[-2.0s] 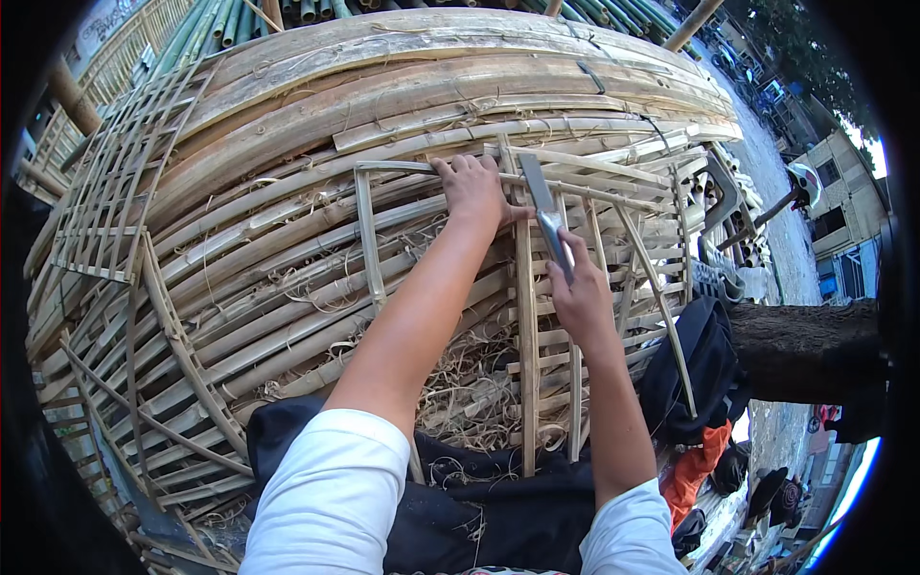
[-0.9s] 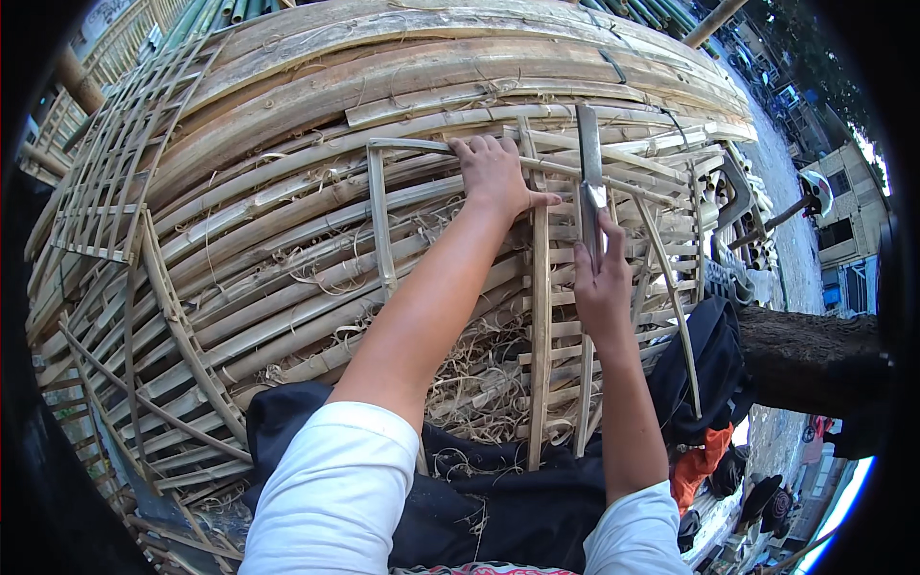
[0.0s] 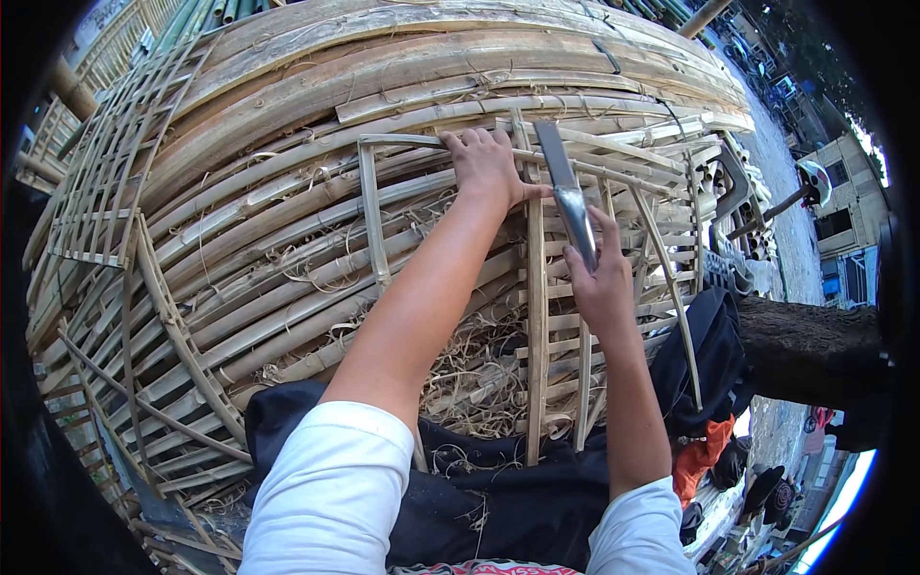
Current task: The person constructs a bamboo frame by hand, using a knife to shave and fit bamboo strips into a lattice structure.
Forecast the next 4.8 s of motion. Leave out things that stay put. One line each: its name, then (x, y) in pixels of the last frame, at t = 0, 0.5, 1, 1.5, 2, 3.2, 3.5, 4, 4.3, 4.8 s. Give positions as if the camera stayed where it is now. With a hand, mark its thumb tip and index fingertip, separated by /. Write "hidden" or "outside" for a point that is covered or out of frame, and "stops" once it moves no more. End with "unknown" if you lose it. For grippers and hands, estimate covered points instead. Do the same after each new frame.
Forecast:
steel knife with metal handle: (566, 196) (567, 335) (565, 182) (571, 183) (572, 188) (558, 197) (557, 200) (553, 203) (560, 192) (579, 186)
right hand: (573, 251)/(588, 213) (544, 395)/(567, 356) (553, 243)/(565, 222) (570, 242)/(585, 207) (570, 245)/(578, 215) stops

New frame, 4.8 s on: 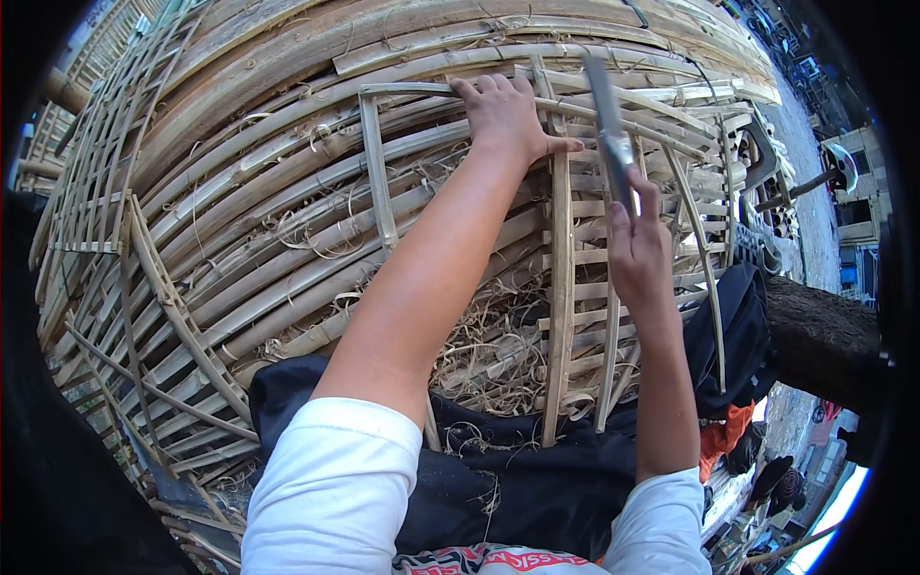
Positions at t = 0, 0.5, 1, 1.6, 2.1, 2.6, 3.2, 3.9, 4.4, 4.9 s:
steel knife with metal handle: (614, 144) (613, 176) (597, 292) (610, 173) (617, 151) (622, 147) (581, 155) stops
left hand: (569, 146)/(504, 83) (572, 156)/(506, 83) (511, 126)/(495, 87) (492, 114)/(502, 99) (499, 116)/(506, 102) (496, 120)/(509, 100) (491, 123)/(509, 99) (496, 123)/(509, 99) (491, 118)/(505, 96) (488, 113)/(504, 91)
right hand: (608, 209)/(612, 176) (611, 248)/(629, 219) (568, 354)/(600, 324) (602, 249)/(627, 207) (598, 223)/(612, 187) (593, 216)/(610, 177) stops

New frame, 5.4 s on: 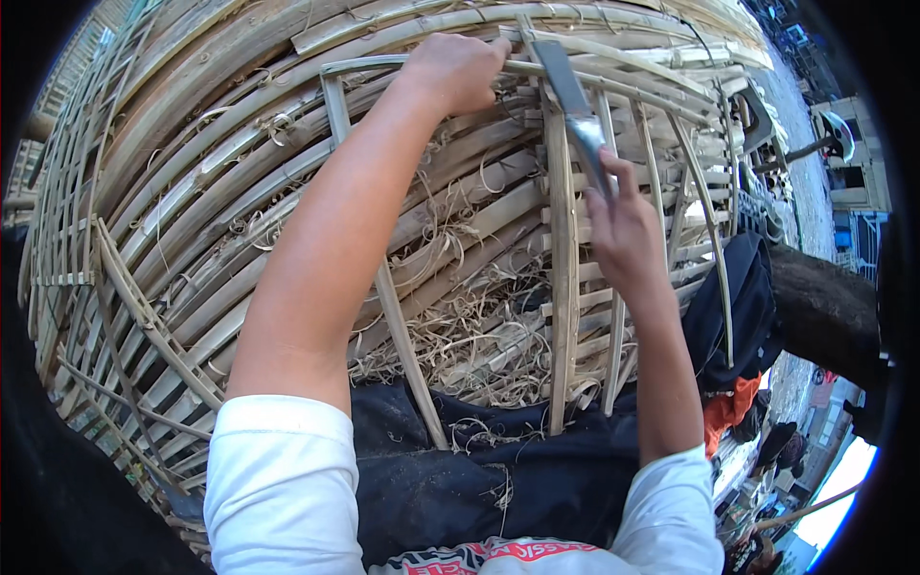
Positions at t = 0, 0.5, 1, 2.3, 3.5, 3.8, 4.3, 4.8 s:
steel knife with metal handle: (582, 124) (605, 116) (624, 109) (609, 135) (613, 316) (600, 339) (593, 341) (576, 314)
right hand: (598, 192)/(607, 155) (609, 186)/(622, 153) (612, 190)/(621, 162) (612, 203)/(624, 170) (576, 355)/(603, 321) (573, 351)/(600, 319) (576, 351)/(598, 322) (556, 343)/(572, 314)

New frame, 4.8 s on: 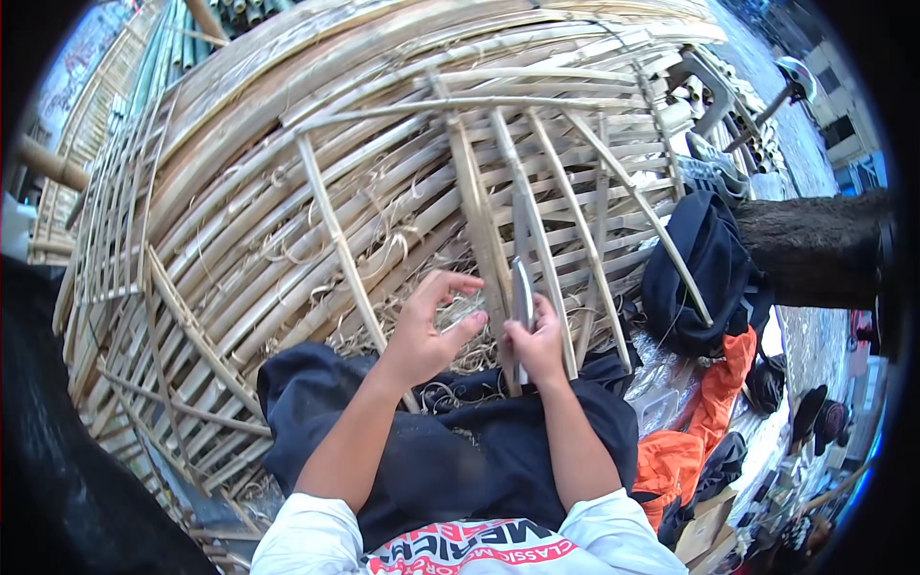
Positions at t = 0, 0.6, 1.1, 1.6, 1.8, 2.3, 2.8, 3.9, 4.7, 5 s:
steel knife with metal handle: (522, 295) (494, 275) (516, 268) (503, 277) (504, 274) (519, 276) (519, 274) (517, 269) stops
left hand: (478, 317)/(474, 284) (476, 326)/(467, 290) (489, 345)/(489, 293) (488, 347)/(484, 301) (483, 340)/(480, 298) (364, 276)/(317, 246) (364, 280)/(330, 247) (421, 116)/(431, 102) (442, 111)/(437, 103) (445, 111)/(442, 105)

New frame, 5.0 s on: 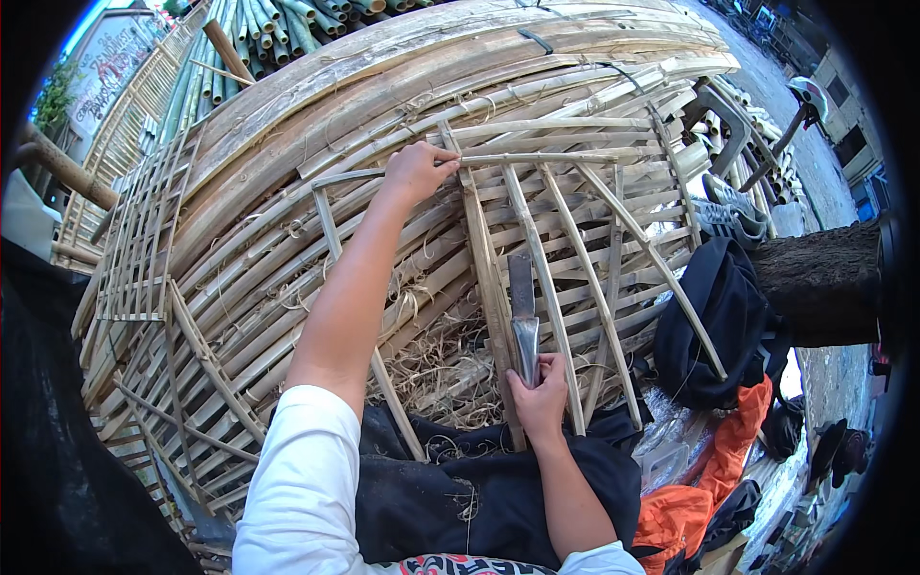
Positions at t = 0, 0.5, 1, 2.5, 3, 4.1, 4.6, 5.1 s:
steel knife with metal handle: (525, 322) (525, 321) (525, 320) (525, 323) (512, 236) (506, 183) (492, 195) (490, 194)
left hand: (459, 166)/(457, 159) (460, 166)/(456, 160) (458, 168)/(456, 159) (418, 186)/(422, 165) (422, 195)/(427, 163) (431, 192)/(433, 166) stops
right hand: (511, 372)/(538, 361) (511, 371)/(538, 360) (511, 371)/(538, 359) (513, 371)/(538, 358) (512, 287)/(524, 254) (498, 231)/(504, 200) (505, 224)/(509, 194) (503, 229)/(507, 203)

